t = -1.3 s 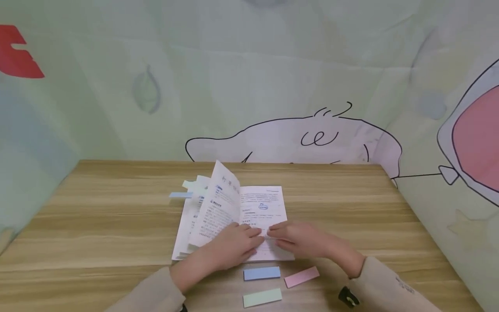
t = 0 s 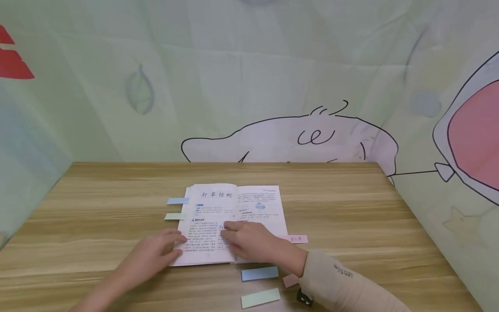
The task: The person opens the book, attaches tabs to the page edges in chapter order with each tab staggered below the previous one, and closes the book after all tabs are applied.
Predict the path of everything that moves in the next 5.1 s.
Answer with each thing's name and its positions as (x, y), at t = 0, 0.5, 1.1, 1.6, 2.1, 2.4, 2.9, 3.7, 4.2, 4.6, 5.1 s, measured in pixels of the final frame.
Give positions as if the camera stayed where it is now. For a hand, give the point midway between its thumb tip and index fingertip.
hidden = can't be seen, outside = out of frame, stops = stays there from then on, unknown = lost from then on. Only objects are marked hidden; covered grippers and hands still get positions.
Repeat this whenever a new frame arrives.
yellow-covered book with sticky tabs: (232, 224) (232, 224) (232, 223) (232, 222) (232, 222) (232, 221) (233, 219) (236, 219) (243, 218) (249, 219) (252, 219)
left hand: (178, 244) (170, 233) (171, 232) (172, 234) (173, 233) (173, 230) (178, 223) (190, 216) (206, 210) (218, 212) (230, 218)
right hand: (216, 238) (215, 240) (214, 241) (214, 241) (214, 240) (215, 238) (214, 227) (207, 216) (208, 208) (217, 203) (231, 203)

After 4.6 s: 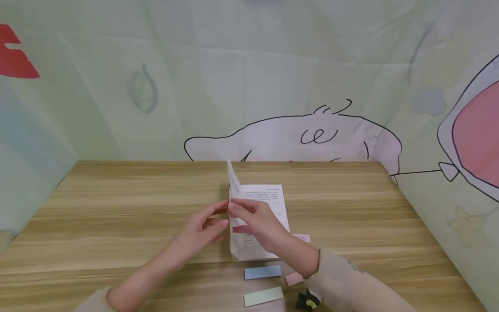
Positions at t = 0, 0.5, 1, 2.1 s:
yellow-covered book with sticky tabs: (252, 218) (255, 217) (258, 217) (263, 219)
left hand: (222, 210) (233, 217) (246, 219) (254, 232)
right hand: (220, 201) (234, 202) (252, 203) (278, 221)

